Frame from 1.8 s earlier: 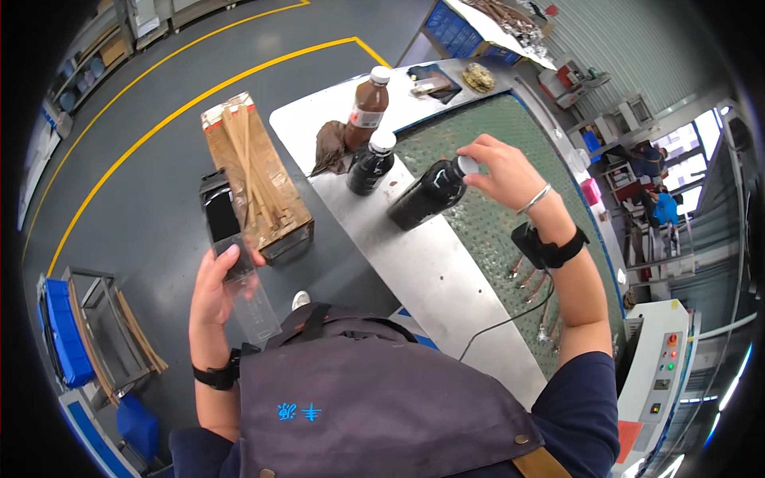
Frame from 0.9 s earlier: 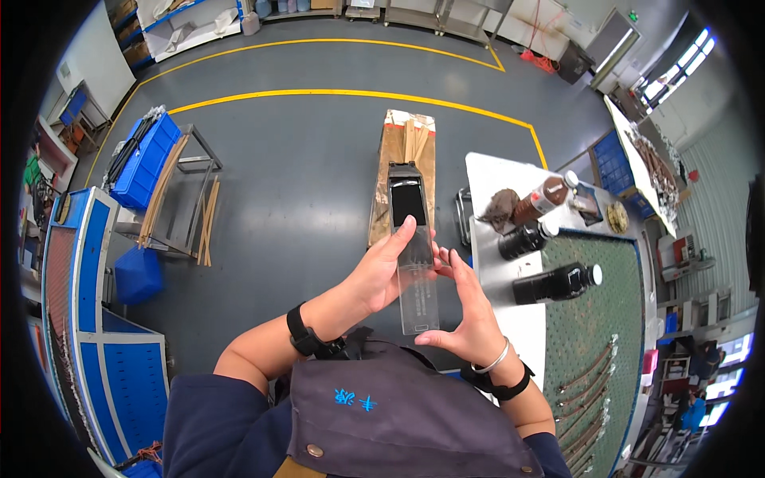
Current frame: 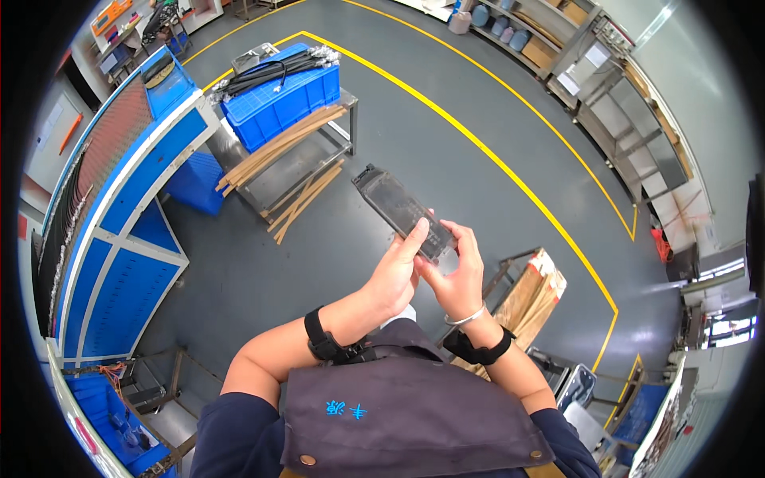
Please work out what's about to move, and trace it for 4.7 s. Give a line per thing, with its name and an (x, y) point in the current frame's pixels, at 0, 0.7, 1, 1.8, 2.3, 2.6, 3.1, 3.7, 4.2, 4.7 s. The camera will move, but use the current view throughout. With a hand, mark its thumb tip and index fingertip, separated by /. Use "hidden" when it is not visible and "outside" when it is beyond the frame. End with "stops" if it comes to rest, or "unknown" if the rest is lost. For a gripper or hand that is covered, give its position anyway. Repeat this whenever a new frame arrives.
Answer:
clear plastic edge-paint applicator box with roller: (404, 213) outside outside outside outside outside outside (161, 27) (146, 57) (149, 67)
left hand: (420, 220)/(433, 214) (326, 88)/(314, 92) (389, 9)/(381, 6) outside outside outside outside (200, 18)/(202, 21) (191, 24)/(193, 27) (178, 42)/(180, 44)
right hand: (420, 258)/(445, 221) (507, 3)/(494, 2) outside outside outside outside outside (163, 31)/(155, 38) (150, 61)/(142, 70) (154, 69)/(145, 81)

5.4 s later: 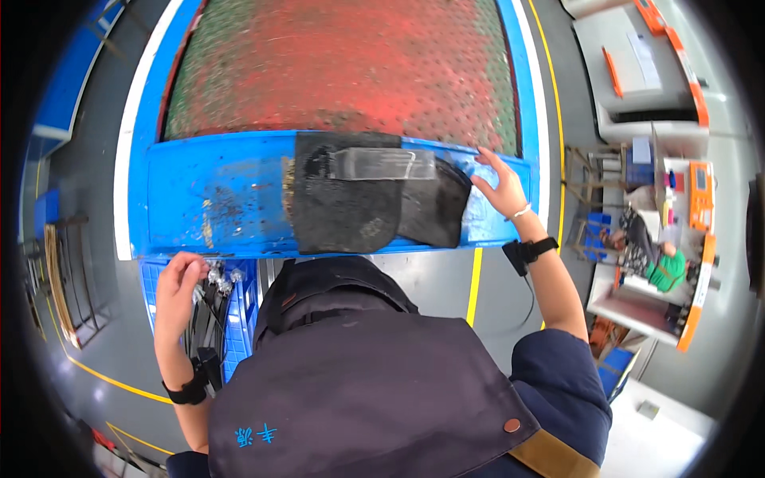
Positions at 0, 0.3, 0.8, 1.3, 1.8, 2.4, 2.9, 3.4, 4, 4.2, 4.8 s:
black leather strap with metal clasps: hidden hidden hidden (197, 344) (155, 389) (335, 327) (332, 360) (292, 311) (396, 293) (418, 304) (409, 329)
left hand: (200, 263)/(206, 266) (238, 280)/(242, 281) (214, 317)/(207, 318) (214, 311)/(213, 311) (162, 390)/(154, 390) (164, 365)/(166, 365) (236, 371)/(253, 371) (261, 311)/(260, 289) (274, 370)/(263, 362) (267, 375)/(261, 364) (169, 407)/(168, 411)
right hand: (475, 181)/(481, 150) (473, 198)/(475, 175) (422, 225)/(420, 229) (212, 328)/(208, 316) (160, 400)/(151, 387) (588, 264)/(578, 251) (453, 289)/(439, 251) (306, 328)/(299, 302) (320, 337)/(325, 316) (339, 340)/(336, 320) (407, 200)/(428, 154)

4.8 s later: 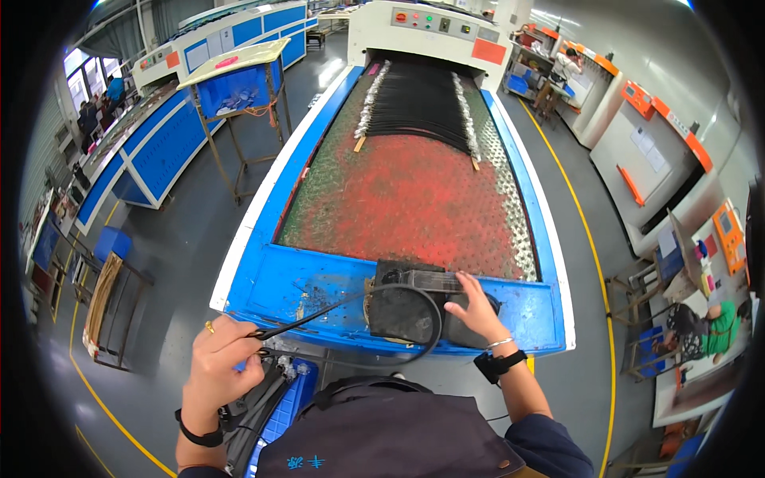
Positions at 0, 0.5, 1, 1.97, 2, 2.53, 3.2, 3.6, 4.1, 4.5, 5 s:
clear plastic edge-paint applicator box with roller: (430, 282) (435, 283) (496, 275) (419, 343) (420, 343) (433, 342) (419, 345) (514, 276) (424, 284) (421, 288) (421, 288)
black leather strap with metal clasps: (438, 323) (434, 330) (439, 348) (424, 392) (423, 392) (427, 387) (416, 386) (436, 341) (450, 281) (452, 280) (460, 292)
left hand: (250, 355)/(255, 347) (258, 364)/(262, 359) (298, 368)/(309, 362) (311, 382)/(323, 377) (311, 382)/(323, 377) (308, 383)/(318, 374) (324, 382)/(321, 371) (299, 377)/(307, 366) (268, 361)/(268, 348) (284, 354)/(285, 340) (332, 355)/(337, 344)
right hand: (447, 307)/(460, 275) (455, 300)/(461, 279) (557, 281)/(537, 238) (501, 352)/(505, 270) (502, 354)/(507, 270) (515, 349)/(519, 272) (505, 342)/(505, 262) (581, 291)/(568, 248) (437, 291)/(457, 268) (462, 334)/(471, 323) (487, 333)/(480, 308)

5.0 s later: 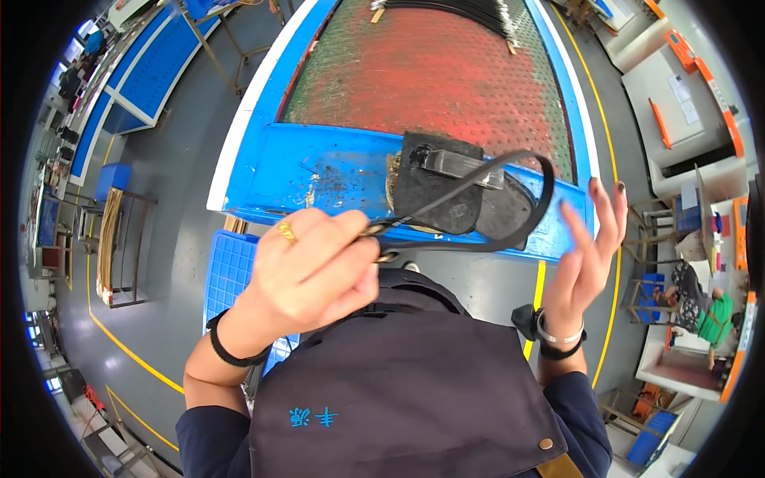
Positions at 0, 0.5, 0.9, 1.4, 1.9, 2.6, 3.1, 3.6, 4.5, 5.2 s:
black leather strap with metal clasps: (549, 177) (546, 182) (528, 195) (512, 218) (513, 275) (516, 273) (506, 263) (451, 330) (531, 198) (506, 85)
left hand: (357, 257)/(367, 242) (376, 279)/(380, 264) (369, 281)/(381, 268) (325, 277)/(338, 266) (326, 291)/(345, 281) (330, 299)/(347, 287) (332, 299)/(347, 291) (340, 307)/(359, 301) (311, 258)/(314, 254) (298, 268)/(298, 247)
right hand: (566, 241)/(557, 203) (422, 323)/(415, 264) (460, 316)/(440, 248) (563, 190)/(556, 161) (550, 216)/(530, 195) (603, 236)/(565, 228) (529, 214)/(519, 208) (459, 345)/(436, 282) (506, 213)/(511, 198) (488, 184)/(504, 156)

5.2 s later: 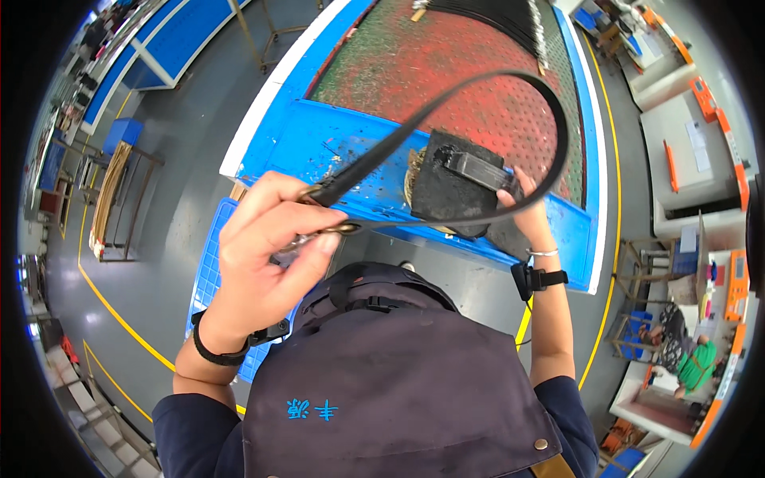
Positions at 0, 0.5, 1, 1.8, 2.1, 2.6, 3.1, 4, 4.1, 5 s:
clear plastic edge-paint applicator box with roller: (480, 172) (490, 175) (553, 233) (505, 251) (515, 239) (546, 239) (541, 246) (489, 183) stops
black leather strap with metal clasps: (552, 99) (481, 63) (528, 129) (523, 144) (527, 142) (574, 131) (571, 145) (422, 39) (432, 44) (583, 38)
left hand: (327, 236)/(334, 213) (314, 227)/(311, 207) (374, 244)/(383, 227) (388, 258)/(399, 241) (388, 252)/(398, 236) (388, 263)/(408, 243) (386, 268)/(402, 247) (274, 195)/(269, 204) (281, 197)/(274, 203) (407, 261)/(411, 259)
right hand: (503, 193)/(521, 169) (519, 193)/(526, 178) (636, 246)/(620, 179) (614, 265)/(616, 181) (613, 274)/(621, 189) (627, 269)/(619, 187) (628, 266)/(619, 189) (507, 201)/(524, 189) (520, 209)/(533, 198) (451, 337)/(444, 264)

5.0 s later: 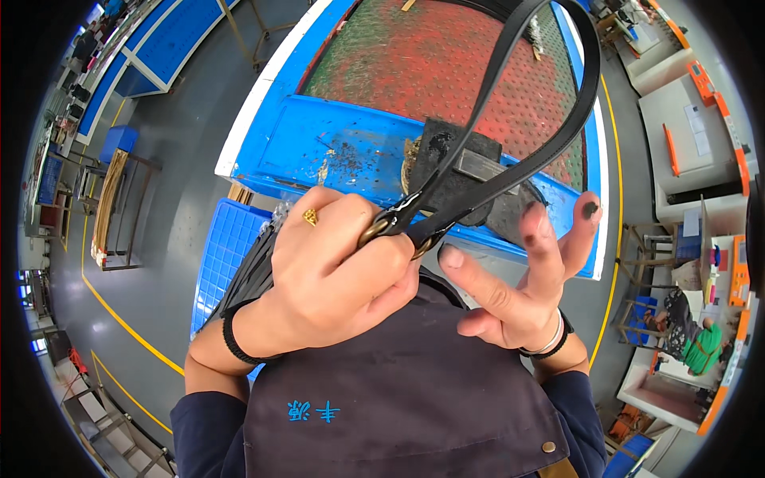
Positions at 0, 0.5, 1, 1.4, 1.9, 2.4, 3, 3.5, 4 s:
black leather strap with metal clasps: (574, 12) (579, 22) (527, 95) (515, 136) (524, 156) (558, 113) (579, 141) (564, 128) (561, 126)
left hand: (400, 254)/(402, 252) (396, 252)/(404, 249) (362, 236)/(353, 229) (368, 251)/(346, 239) (372, 277)/(354, 265) (357, 257)/(353, 247) (384, 261)/(387, 243) (383, 263)/(385, 246) (379, 255)/(375, 236)
right hand: (448, 332)/(439, 257) (462, 336)/(443, 251) (519, 220)/(529, 209) (569, 207)/(549, 190) (475, 322)/(459, 258) (519, 221)/(525, 209) (512, 320)/(485, 241) (491, 315)/(462, 238) (609, 239)/(602, 193)

